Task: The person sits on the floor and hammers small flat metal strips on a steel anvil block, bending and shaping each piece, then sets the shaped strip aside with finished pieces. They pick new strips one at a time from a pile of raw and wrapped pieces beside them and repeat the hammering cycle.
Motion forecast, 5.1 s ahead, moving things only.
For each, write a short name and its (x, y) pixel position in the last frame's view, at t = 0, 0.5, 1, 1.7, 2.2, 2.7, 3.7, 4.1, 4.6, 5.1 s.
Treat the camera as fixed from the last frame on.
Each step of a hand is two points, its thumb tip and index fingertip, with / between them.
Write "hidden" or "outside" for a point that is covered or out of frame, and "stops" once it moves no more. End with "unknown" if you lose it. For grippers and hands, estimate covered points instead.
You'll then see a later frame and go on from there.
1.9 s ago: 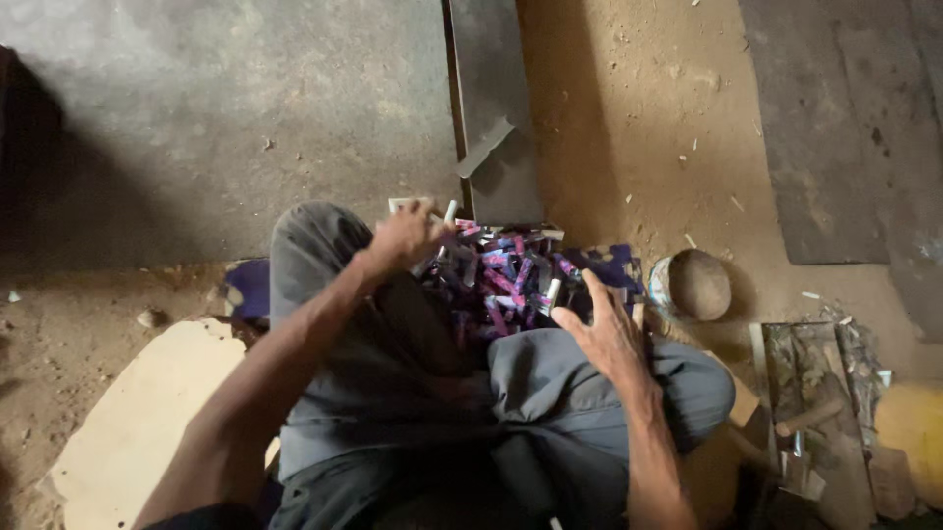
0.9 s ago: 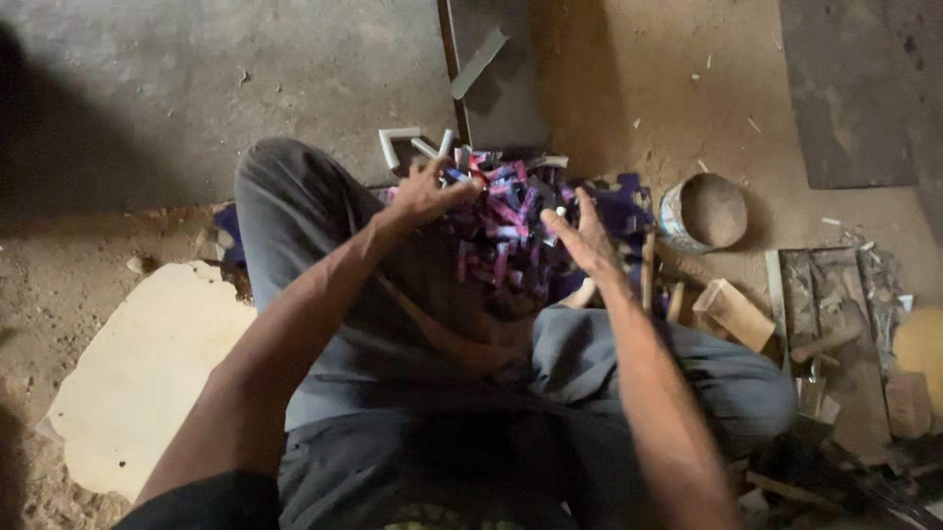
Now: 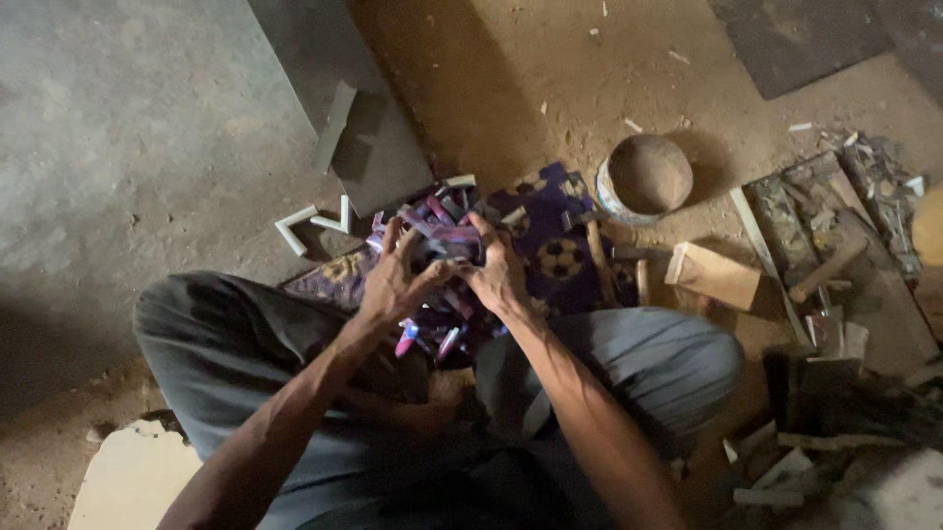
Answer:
pile of purple bent metal pieces: (439, 243) (511, 179) (492, 197) (478, 203) (510, 180) (498, 179) (501, 198) stops
left hand: (452, 267)/(415, 223) (544, 153)/(544, 128) (424, 351)/(404, 290) (426, 308)/(416, 278) (492, 167)/(479, 107) (454, 356)/(443, 313) (509, 219)/(509, 192) (444, 273)/(436, 231) (401, 340)/(394, 306) (417, 325)/(420, 296)
right hand: (446, 263)/(475, 214) (550, 145)/(553, 129) (446, 336)/(431, 276) (449, 321)/(440, 269) (531, 188)/(573, 147) (475, 339)/(438, 290) (495, 235)/(505, 186) (498, 311)/(515, 295) (492, 316)/(486, 302) (500, 288)/(498, 272)

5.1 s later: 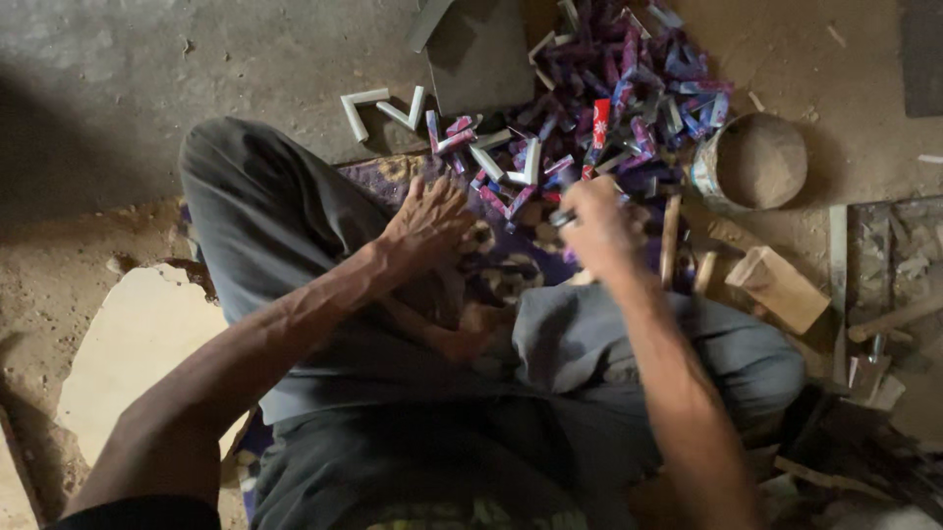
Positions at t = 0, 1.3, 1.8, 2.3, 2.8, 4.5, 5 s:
pile of purple bent metal pieces: (611, 100) (651, 79) (645, 71) (644, 50) (633, 67) stops
white L-shaped metal piece: (358, 107) (358, 107) (358, 107) (379, 109) (400, 111) hidden hidden
left hand: (468, 242)/(478, 212) (651, 91)/(642, 58) (473, 103)/(480, 80) (401, 116)/(389, 85) (471, 178)/(463, 115) unknown
right hand: (565, 227)/(570, 210) (682, 124)/(717, 77) (512, 197)/(518, 153) (609, 60)/(613, 21) (501, 149)/(518, 91) (520, 146)/(517, 138) outside

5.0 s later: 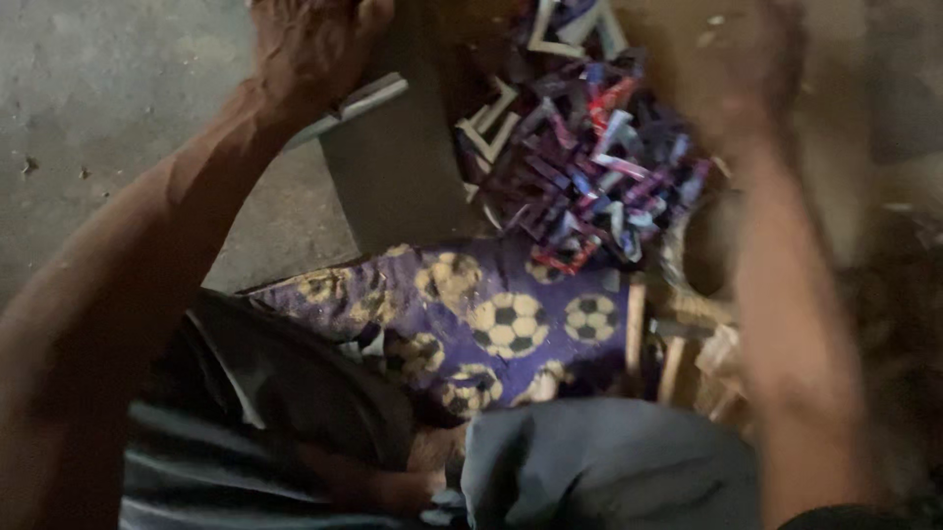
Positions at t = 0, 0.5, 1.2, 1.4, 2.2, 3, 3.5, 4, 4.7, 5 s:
wooden-handled hammer: hidden hidden hidden hidden hidden hidden (896, 503) (485, 228) (454, 204) (468, 203)
silver metal strip with purple back: (351, 109) (351, 109) (351, 109) (351, 109) (351, 109) (351, 109) (353, 117) (355, 150) (352, 159) (367, 195)
small purple bent metal piece: outside outside (681, 106) (619, 142) hidden hidden hidden hidden hidden hidden

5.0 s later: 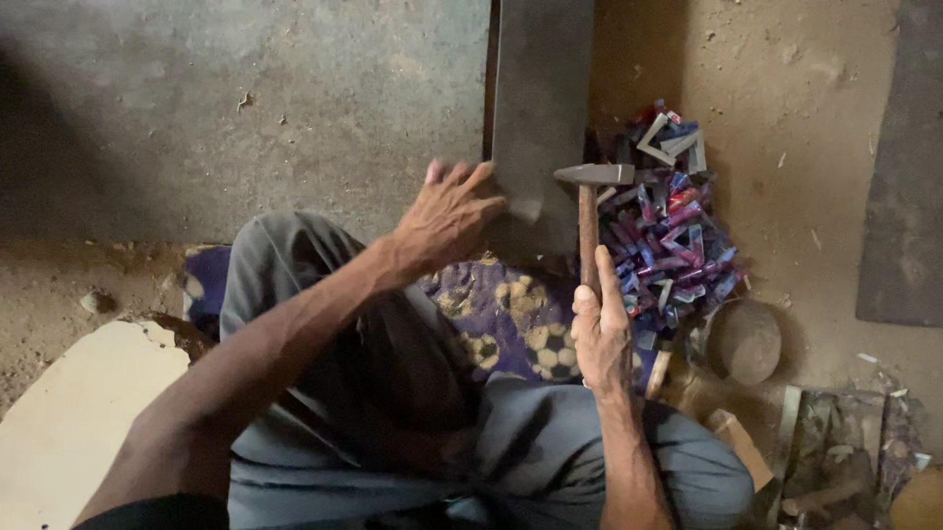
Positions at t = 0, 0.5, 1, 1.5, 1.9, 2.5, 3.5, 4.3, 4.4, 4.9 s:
wooden-handled hammer: (588, 236) (591, 243) (579, 258) (562, 265) (565, 275) (551, 289) stops
silver metal strip with purple back: (513, 206) (505, 155) (501, 199) (502, 206) (492, 206) (471, 335) (447, 323) (437, 314) (450, 329) (475, 359)
left hand: (486, 220)/(503, 201) (497, 207)/(490, 181) (483, 239)/(496, 205) (479, 242)/(498, 204) (475, 243)/(477, 220) (451, 348)/(459, 334) (457, 342)/(464, 324) (445, 333)/(453, 315) (456, 347)/(458, 323) (477, 376)/(476, 336)
right hand: (583, 289)/(601, 250) (581, 291)/(601, 251) (577, 304)/(597, 264) (563, 316)/(580, 274) (566, 292)/(573, 257) (486, 351)/(482, 331) (463, 355)/(458, 353) (473, 337)/(476, 337) (476, 331)/(476, 332) (473, 337)/(477, 344)

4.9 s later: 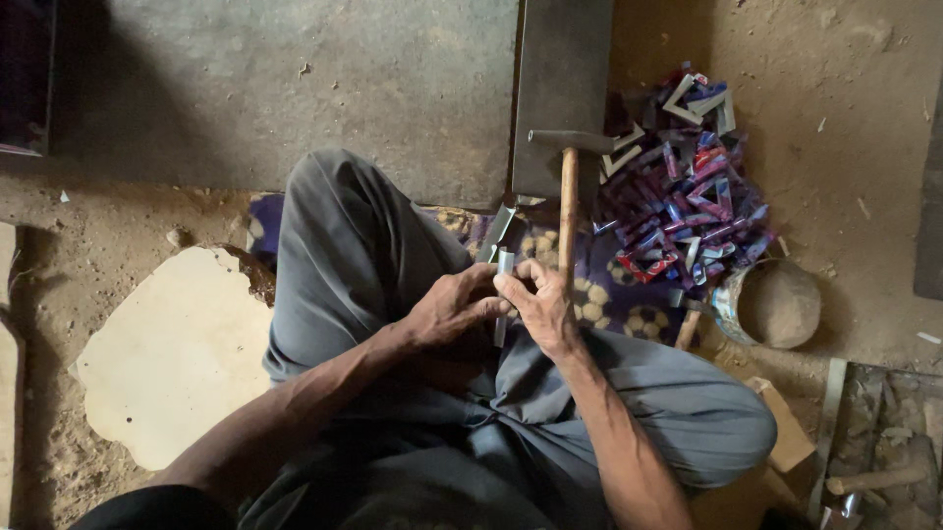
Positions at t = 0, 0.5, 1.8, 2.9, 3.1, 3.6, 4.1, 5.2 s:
silver metal strip with purple back: (502, 294) (494, 298) (499, 289) (505, 223) (514, 258) (512, 266) (473, 233) (501, 186)
left hand: (504, 306)/(504, 276) (497, 304)/(508, 295) (511, 290)/(518, 282) (498, 240)/(501, 227) (491, 268)/(513, 256) (518, 287)/(521, 276) (464, 242)/(476, 246) (500, 208)/(501, 178)
right hand: (502, 278)/(505, 287) (509, 274)/(504, 279) (515, 272)/(506, 268) (551, 244)/(555, 232) (540, 251)/(532, 238) (524, 268)/(515, 265) (609, 244)/(606, 238) (731, 298)/(744, 291)

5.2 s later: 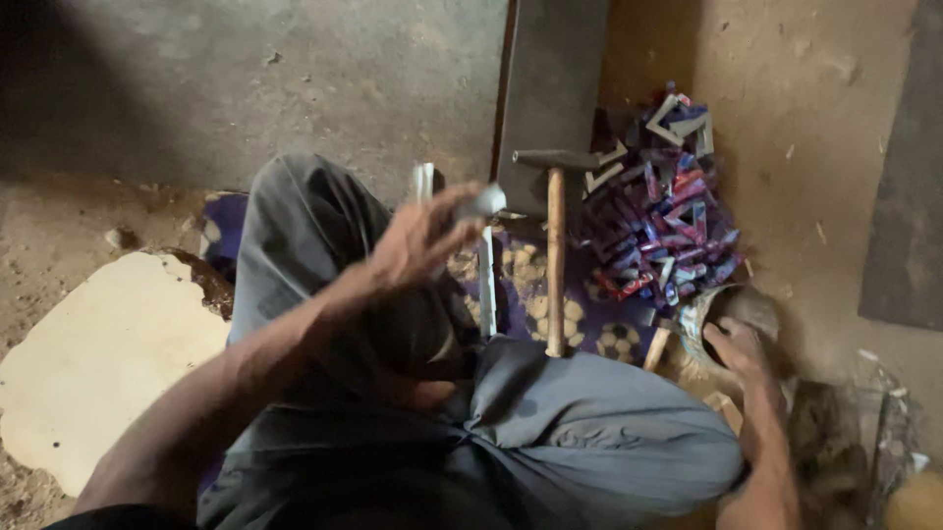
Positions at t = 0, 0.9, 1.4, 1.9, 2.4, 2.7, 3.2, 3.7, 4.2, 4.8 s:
wooden-handled hammer: (556, 240) (556, 240) (556, 240) (556, 240) (556, 240) (546, 234) (614, 218) (616, 214) (593, 204) (572, 192)
silver metal strip with purple back: (480, 203) (471, 162) (473, 160) (480, 163) (483, 161) (530, 137) (539, 142) stops
left hand: (479, 227)/(481, 193) (472, 180)/(472, 147) (474, 175)/(473, 147) (480, 179)/(484, 150) (478, 180)/(483, 146) (519, 156)/(525, 125) (524, 163)/(532, 145) (530, 156)/(536, 134) (521, 162)/(529, 151) (491, 179)/(523, 161)
right hand: (694, 316)/(706, 309) (746, 304)/(747, 299) (569, 88)/(568, 83) (568, 125)/(570, 126) (581, 138)/(588, 136) (534, 289)/(547, 283) (597, 304)/(624, 263) (593, 300)/(625, 259) (585, 294)/(606, 251) (577, 275)/(597, 233)

